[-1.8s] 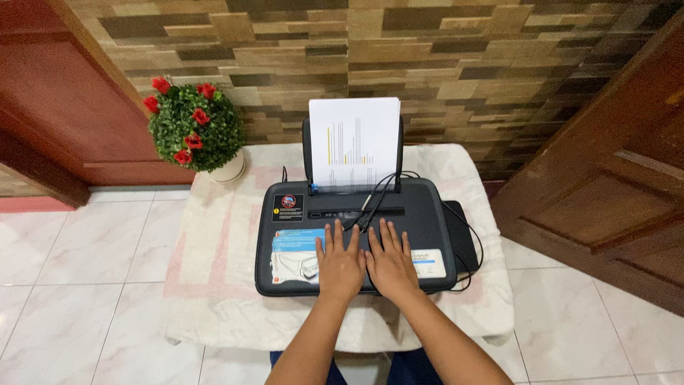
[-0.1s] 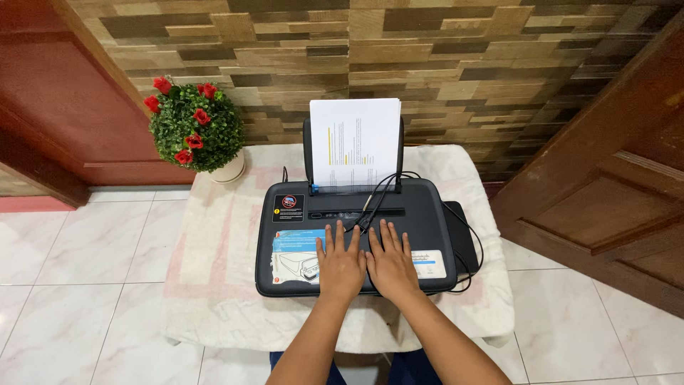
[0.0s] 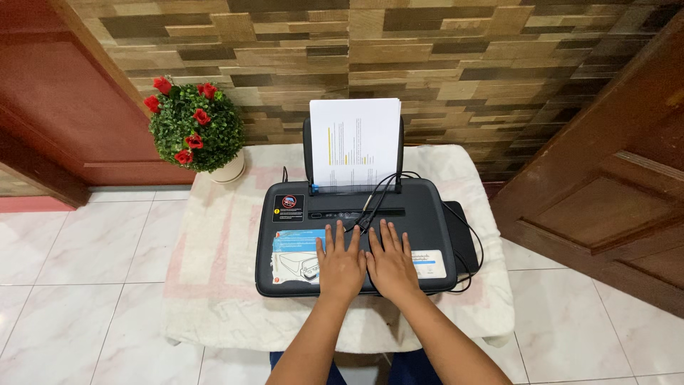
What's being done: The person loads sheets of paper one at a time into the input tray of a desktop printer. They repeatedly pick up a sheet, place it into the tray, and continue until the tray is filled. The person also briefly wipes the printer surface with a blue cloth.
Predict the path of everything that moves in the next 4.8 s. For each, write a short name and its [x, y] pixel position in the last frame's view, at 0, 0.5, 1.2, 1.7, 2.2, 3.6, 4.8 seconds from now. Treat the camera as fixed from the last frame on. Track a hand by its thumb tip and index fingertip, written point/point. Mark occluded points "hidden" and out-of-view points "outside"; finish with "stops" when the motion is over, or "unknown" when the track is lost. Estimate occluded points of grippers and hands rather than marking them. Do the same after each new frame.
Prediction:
black cable: [393, 182] [393, 182] [393, 182] [393, 184] [401, 188] [455, 185] [455, 189]
left hand: [362, 252]/[356, 227] [362, 252]/[356, 227] [365, 254]/[359, 229] [381, 260]/[372, 234] [400, 263]/[394, 236] [411, 269]/[402, 240] [401, 257]/[388, 229]
right hand: [367, 252]/[372, 229] [367, 253]/[373, 228] [371, 245]/[385, 220] [377, 226]/[394, 210] [397, 218]/[397, 210] [461, 212]/[463, 203] [451, 209]/[456, 201]

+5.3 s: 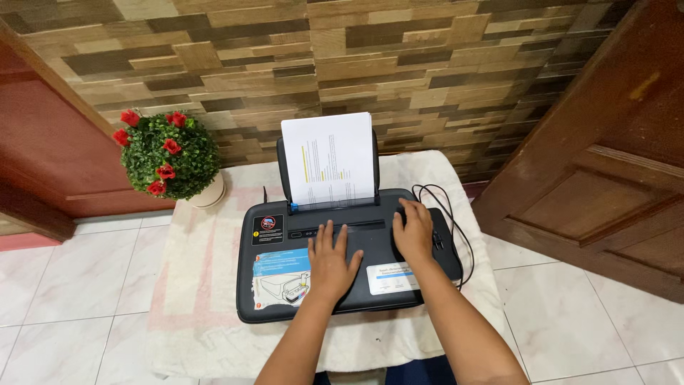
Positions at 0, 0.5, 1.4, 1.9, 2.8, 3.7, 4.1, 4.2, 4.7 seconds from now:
left hand: [360, 252]/[343, 226] [340, 235]/[321, 213] [322, 212]/[298, 196] [317, 200]/[293, 185] [315, 191]/[289, 178] [300, 188]/[292, 185] [292, 188]/[291, 186] [291, 187]/[290, 187] [286, 175]/[285, 174]
right hand: [397, 214]/[401, 200] [380, 208]/[385, 191] [367, 199]/[378, 181] [364, 194]/[377, 174] [359, 188]/[374, 167] [369, 178]/[373, 174] [371, 179]/[374, 176] [371, 178]/[374, 175] [373, 165]/[376, 161]

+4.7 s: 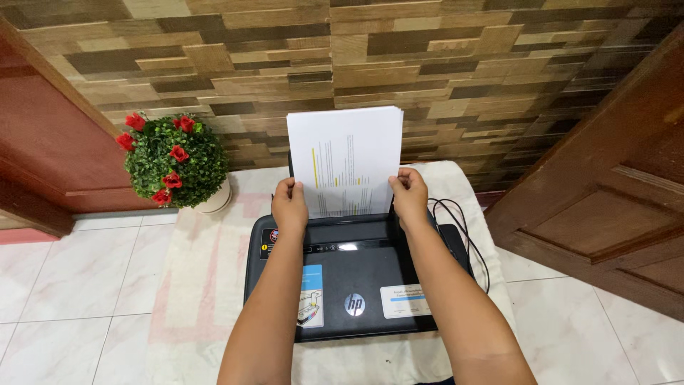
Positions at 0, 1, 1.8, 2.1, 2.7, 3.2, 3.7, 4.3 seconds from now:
stack of white paper: [345, 165] [347, 165] [352, 227] [355, 255] [357, 314] [356, 355] outside outside
left hand: [298, 183]/[297, 182] [288, 175]/[289, 170] [298, 204]/[298, 196] [300, 219]/[299, 213] [302, 257]/[303, 252] [304, 282]/[305, 278] [305, 299]/[303, 293] [316, 313]/[302, 299]
right hand: [390, 176]/[393, 172] [406, 161]/[410, 155] [405, 190]/[407, 180] [404, 204]/[407, 195] [401, 245]/[407, 228] [398, 276]/[400, 254] [397, 293]/[399, 272] [388, 302]/[404, 277]

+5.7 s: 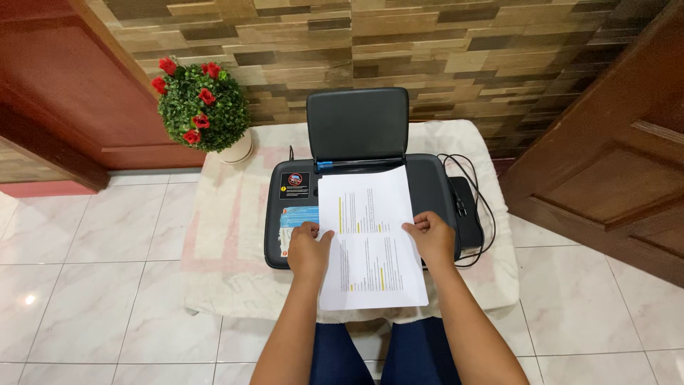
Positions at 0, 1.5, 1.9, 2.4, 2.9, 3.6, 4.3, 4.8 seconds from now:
printed sheet with yellow highlights: [369, 235] [365, 211] [364, 188] [362, 136] [364, 103] [359, 104] [359, 109] [359, 113]
left hand: [331, 233]/[317, 228] [318, 206]/[315, 204] [315, 187]/[307, 187] [317, 155]/[307, 142] [317, 130]/[307, 116] [319, 130]/[310, 117] [322, 132]/[314, 121] [330, 137]/[320, 124]
right hand: [405, 226]/[415, 223] [410, 202]/[411, 200] [413, 183]/[419, 181] [417, 146]/[415, 138] [412, 125]/[414, 114] [402, 126]/[405, 114] [400, 128]/[403, 117] [396, 133]/[399, 122]

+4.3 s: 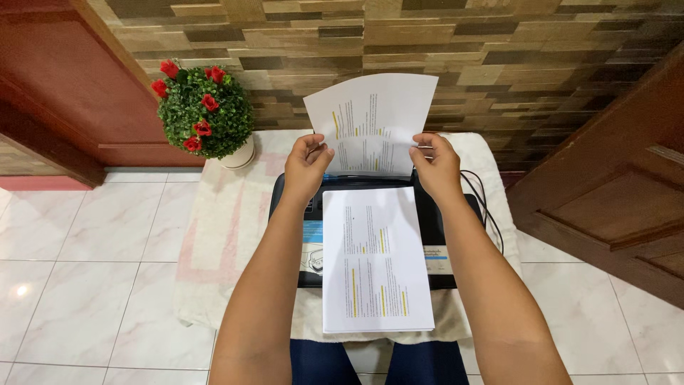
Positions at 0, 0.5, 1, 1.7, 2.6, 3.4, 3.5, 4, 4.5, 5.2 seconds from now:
left hand: [330, 151]/[322, 138] [337, 155]/[327, 141] [344, 162]/[327, 144] [343, 167]/[328, 151] [335, 197]/[326, 189] [341, 229]/[321, 213] [341, 229]/[322, 213] [342, 230]/[322, 214] [345, 225]/[321, 214] [333, 218]/[324, 214]
right hand: [412, 150]/[415, 138] [406, 154]/[410, 143] [401, 163]/[409, 146] [397, 166]/[403, 151] [400, 201]/[405, 190] [396, 228]/[419, 209] [397, 228]/[419, 209] [407, 223]/[417, 214] [417, 214]/[424, 212] [420, 209]/[422, 207]

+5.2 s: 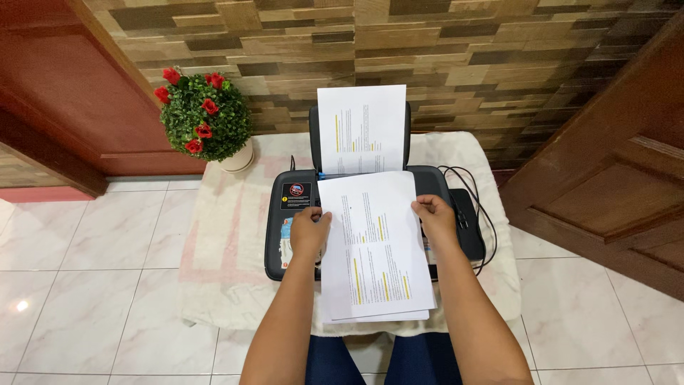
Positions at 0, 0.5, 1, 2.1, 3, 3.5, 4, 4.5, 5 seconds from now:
printed sheet with yellow highlights: [373, 243] [370, 227] [366, 208] [371, 123] [368, 131] [369, 131] [367, 134] [365, 141] [363, 143]
left hand: [329, 215]/[320, 212] [322, 199]/[316, 198] [323, 180]/[321, 175] [325, 146]/[320, 129] [324, 144]/[320, 133] [325, 145]/[321, 134] [326, 146]/[321, 138] [330, 155]/[323, 146] [337, 160]/[320, 145]
right hand: [413, 204]/[415, 201] [412, 191]/[416, 187] [412, 174]/[410, 167] [418, 143]/[422, 120] [417, 143]/[420, 124] [418, 142]/[421, 124] [412, 144]/[416, 127] [405, 153]/[409, 137] [396, 164]/[402, 140]

